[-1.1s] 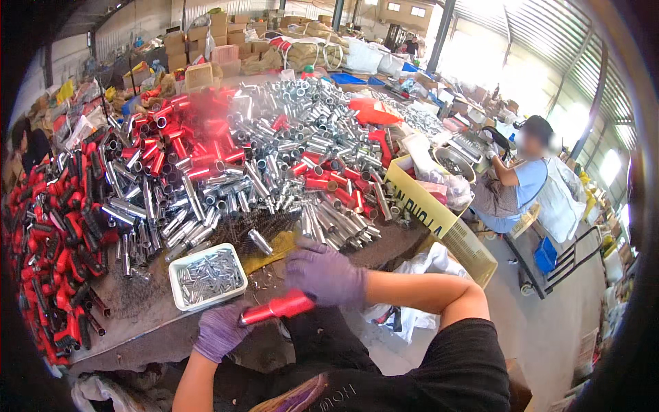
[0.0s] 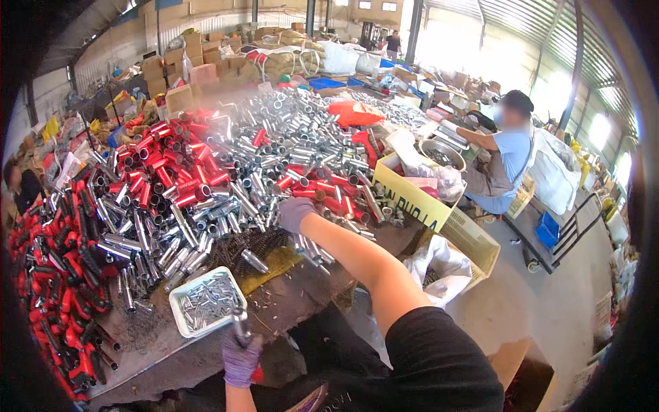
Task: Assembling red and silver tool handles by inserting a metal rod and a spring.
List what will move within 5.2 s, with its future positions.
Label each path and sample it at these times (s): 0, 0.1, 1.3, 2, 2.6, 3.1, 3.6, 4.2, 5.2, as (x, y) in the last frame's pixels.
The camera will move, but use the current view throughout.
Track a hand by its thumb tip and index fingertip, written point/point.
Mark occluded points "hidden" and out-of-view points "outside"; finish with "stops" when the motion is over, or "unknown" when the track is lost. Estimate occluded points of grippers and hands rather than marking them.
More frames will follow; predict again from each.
red tool handle with silver tube: (249, 355) (242, 361) (240, 357) (244, 360) (244, 356) (247, 354) (245, 370) (246, 360) (244, 358)
silver metal rod insert: hidden hidden (239, 282) (221, 317) (226, 322) (234, 329) (222, 368) (232, 336) hidden
left hand: (246, 343)/(232, 333) (251, 345)/(239, 336) (234, 343)/(241, 338) (235, 343)/(240, 336) (241, 350)/(239, 337) (246, 342)/(245, 341) (240, 348)/(235, 340) (251, 345)/(244, 344) (253, 345)/(248, 337)
right hand: (286, 214)/(287, 208) (288, 214)/(287, 209) (242, 278)/(238, 269) (217, 331)/(217, 312) (225, 340)/(216, 312) (327, 171)/(312, 170) (332, 141)/(331, 136) (246, 300)/(233, 290) (247, 324)/(235, 313)

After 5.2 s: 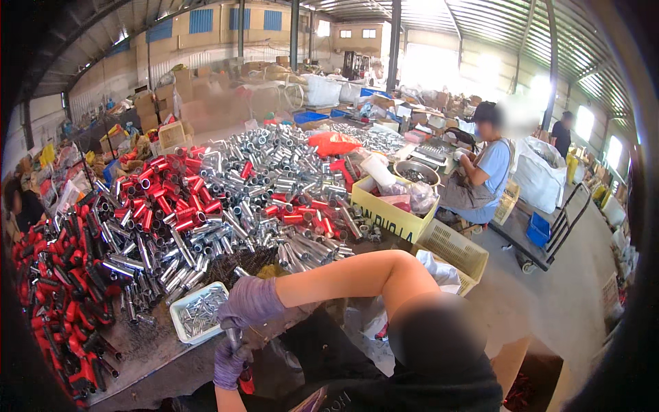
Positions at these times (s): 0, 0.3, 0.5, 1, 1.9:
red tool handle with silver tube: (241, 360) (240, 366) (242, 369) (257, 316) (312, 390)
silver metal sleeve cap: (232, 330) (234, 335) (237, 342) (245, 337) (288, 399)
left hand: (249, 348)/(245, 343) (251, 353)/(246, 349) (252, 354)/(245, 339) (263, 349)/(255, 335) (274, 392)/(279, 392)
right hand: (243, 325)/(233, 316) (247, 331)/(234, 321) (250, 343)/(233, 334) (251, 339)/(242, 323) (325, 397)/(308, 393)

